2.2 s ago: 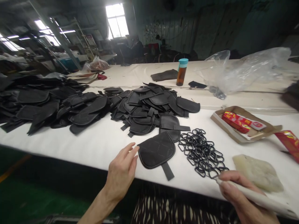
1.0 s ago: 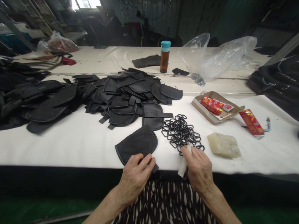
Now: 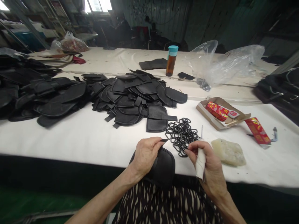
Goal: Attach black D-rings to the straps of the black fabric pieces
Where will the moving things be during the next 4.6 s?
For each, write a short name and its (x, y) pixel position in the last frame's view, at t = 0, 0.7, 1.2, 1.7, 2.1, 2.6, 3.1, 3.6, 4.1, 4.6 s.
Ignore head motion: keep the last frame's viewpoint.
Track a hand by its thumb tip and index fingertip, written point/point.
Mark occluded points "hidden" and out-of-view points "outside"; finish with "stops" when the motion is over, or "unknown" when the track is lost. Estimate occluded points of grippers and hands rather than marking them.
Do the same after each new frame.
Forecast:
black fabric piece with strap: (159, 167) (157, 170) (155, 173) (158, 171) (159, 170) (156, 158) (148, 158) stops
white-handled awl: (200, 162) (169, 150) (164, 156) (172, 151) (172, 147) (171, 149) (150, 191) (164, 175) (161, 173) (161, 172)
black D-ring: (186, 148) (163, 138) (158, 146) (161, 145) (160, 145) hidden hidden hidden hidden hidden
left hand: (162, 141)/(163, 149) (160, 144)/(163, 147) (159, 146)/(160, 136) (158, 145)/(161, 141) (158, 144)/(160, 142) (149, 145)/(154, 159) (150, 152)/(154, 159) (149, 153)/(159, 158) (148, 158)/(154, 171) (152, 158)/(158, 173)
right hand: (188, 150)/(189, 148) (169, 141)/(163, 140) (161, 147)/(157, 150) (164, 146)/(166, 143) (163, 144)/(166, 142) (161, 142)/(162, 139) (148, 182)/(140, 193) (157, 163)/(157, 161) stops

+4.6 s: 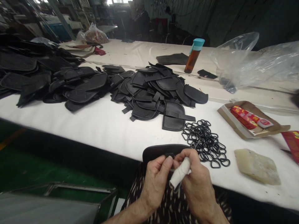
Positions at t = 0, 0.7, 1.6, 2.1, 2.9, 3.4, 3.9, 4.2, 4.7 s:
black fabric piece with strap: (167, 154) (167, 157) (167, 156) (168, 154) (173, 149) (170, 140) (168, 141) (168, 140) (177, 145)
white-handled awl: (181, 172) (194, 165) (191, 164) (192, 160) (290, 198) outside outside outside outside
black D-ring: hidden (166, 172) (164, 169) (165, 167) (171, 161) (173, 152) (172, 152) (171, 153) (178, 156)
left hand: (173, 156)/(176, 171) (166, 156)/(173, 163) (168, 152)/(172, 162) (168, 151)/(172, 161) (174, 146)/(177, 153) (176, 142)/(176, 145) (172, 144)/(175, 145) (171, 144)/(175, 145) (179, 145)/(182, 149)
right hand: (176, 161)/(178, 161) (180, 149)/(186, 151) (177, 150)/(183, 152) (180, 148)/(184, 149) (267, 181)/(244, 162) outside (295, 170)/(292, 184) (286, 166)/(284, 179) (274, 175)/(269, 187)

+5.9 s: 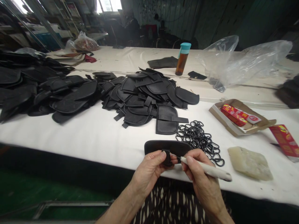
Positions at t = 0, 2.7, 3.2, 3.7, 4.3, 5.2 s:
black fabric piece with strap: (167, 151) (71, 83) stops
black fabric piece with strap: (167, 119) (165, 115) (163, 124) (175, 159) (176, 164) (173, 171)
white-handled awl: (205, 168) hidden (274, 201) (237, 186) (223, 173) (191, 149)
black D-ring: hidden hidden hidden (224, 163) (212, 162) (181, 136)
left hand: (167, 152)/(174, 156) (177, 124)/(181, 125) (171, 111)/(171, 112) (176, 139)/(172, 142) (175, 143)/(172, 145) (173, 145)/(176, 148)

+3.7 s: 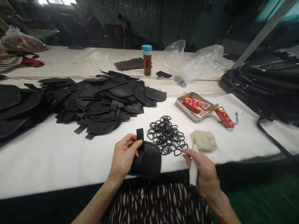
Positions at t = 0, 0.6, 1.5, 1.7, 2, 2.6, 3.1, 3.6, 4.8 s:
black fabric piece with strap: (146, 159) (147, 163) (139, 172) (137, 174) (136, 175) (133, 177) (138, 175) (136, 164) (129, 162)
white-handled awl: (193, 166) (186, 158) (155, 145) (147, 151) (145, 154) (145, 158) (155, 149) (155, 141) (149, 172)
black D-ring: (184, 149) (177, 152) (146, 136) (140, 140) (137, 146) (139, 148) (141, 149) hidden hidden
left hand: (143, 139)/(140, 144) (143, 144)/(141, 146) (141, 146)/(145, 148) (140, 146)/(145, 151) (139, 147)/(144, 151) (139, 148)/(143, 145) (139, 151)/(144, 147) (133, 154)/(136, 159) (128, 161)/(139, 168)
right hand: (187, 158)/(183, 151) (181, 152)/(178, 150) (150, 138)/(147, 137) (146, 143)/(139, 143) (142, 148)/(136, 150) (142, 151)/(137, 155) (145, 147)/(148, 141) (144, 141)/(147, 137) (140, 167)/(143, 162)

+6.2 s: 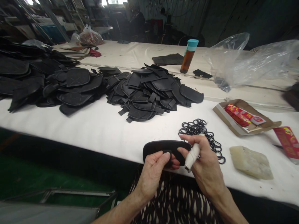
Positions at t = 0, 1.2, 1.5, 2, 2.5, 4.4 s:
black fabric piece with strap: (167, 151) (166, 152) (166, 151) (167, 151) (167, 151) (175, 144)
white-handled awl: (193, 154) (191, 155) (191, 154) (191, 153) (191, 153) outside
black D-ring: hidden (163, 165) (163, 164) (162, 164) (163, 163) (174, 154)
left hand: (169, 152)/(176, 159) (167, 150)/(171, 157) (166, 149)/(171, 156) (167, 149)/(172, 157) (167, 148)/(171, 156) (173, 145)/(178, 146)
right hand: (184, 149)/(186, 143) (178, 145)/(182, 145) (177, 145)/(181, 144) (177, 145)/(180, 144) (178, 145)/(182, 143) (282, 176)/(276, 180)

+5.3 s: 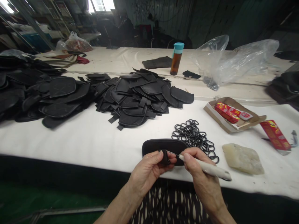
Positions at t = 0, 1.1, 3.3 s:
white-handled awl: (205, 167) (221, 197) hidden
left hand: (165, 152)/(172, 155) (162, 149)/(167, 154) (112, 102)/(110, 102)
right hand: (186, 154)/(183, 161) (197, 181)/(195, 184) unknown

